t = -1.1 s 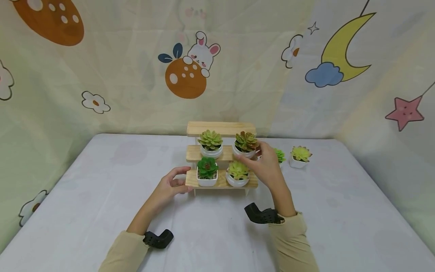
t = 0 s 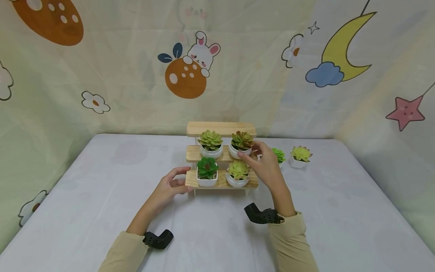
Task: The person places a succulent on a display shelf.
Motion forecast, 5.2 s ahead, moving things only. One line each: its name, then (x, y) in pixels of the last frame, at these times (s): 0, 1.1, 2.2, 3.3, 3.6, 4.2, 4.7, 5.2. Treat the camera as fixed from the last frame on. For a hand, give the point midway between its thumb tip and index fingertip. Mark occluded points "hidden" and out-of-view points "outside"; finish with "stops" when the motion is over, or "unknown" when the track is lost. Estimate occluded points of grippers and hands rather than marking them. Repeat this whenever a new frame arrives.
right hand: (245, 147) (238, 149) (237, 148) (256, 144) (273, 144) (286, 152) (282, 158) (280, 161)

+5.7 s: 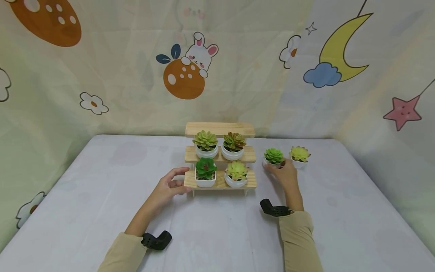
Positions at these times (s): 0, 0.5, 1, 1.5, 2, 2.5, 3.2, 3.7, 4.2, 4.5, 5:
bright green succulent in round white pot: (273, 159) (274, 157) (275, 147) (277, 136) (256, 123) (231, 114) (217, 119) (211, 118) stops
right hand: (277, 164) (276, 163) (277, 153) (278, 141) (258, 127) (235, 120) (221, 126) (213, 122) (212, 117) (211, 117) (216, 118)

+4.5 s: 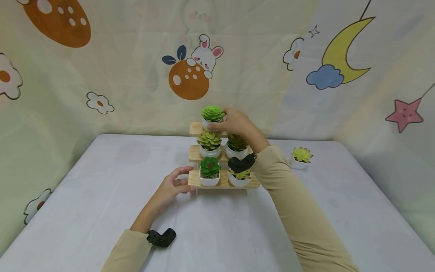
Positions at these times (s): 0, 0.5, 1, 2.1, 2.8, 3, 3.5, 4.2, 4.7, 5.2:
yellow-green succulent in square white pot: (301, 158) (301, 158) (301, 158) (301, 158) (301, 158) (300, 156) (300, 156) (297, 157) (295, 156) (292, 148)
right hand: (216, 117) (221, 118) (250, 122) (302, 138) (311, 154) (309, 156) (305, 157) (304, 161) (303, 159) (300, 151)

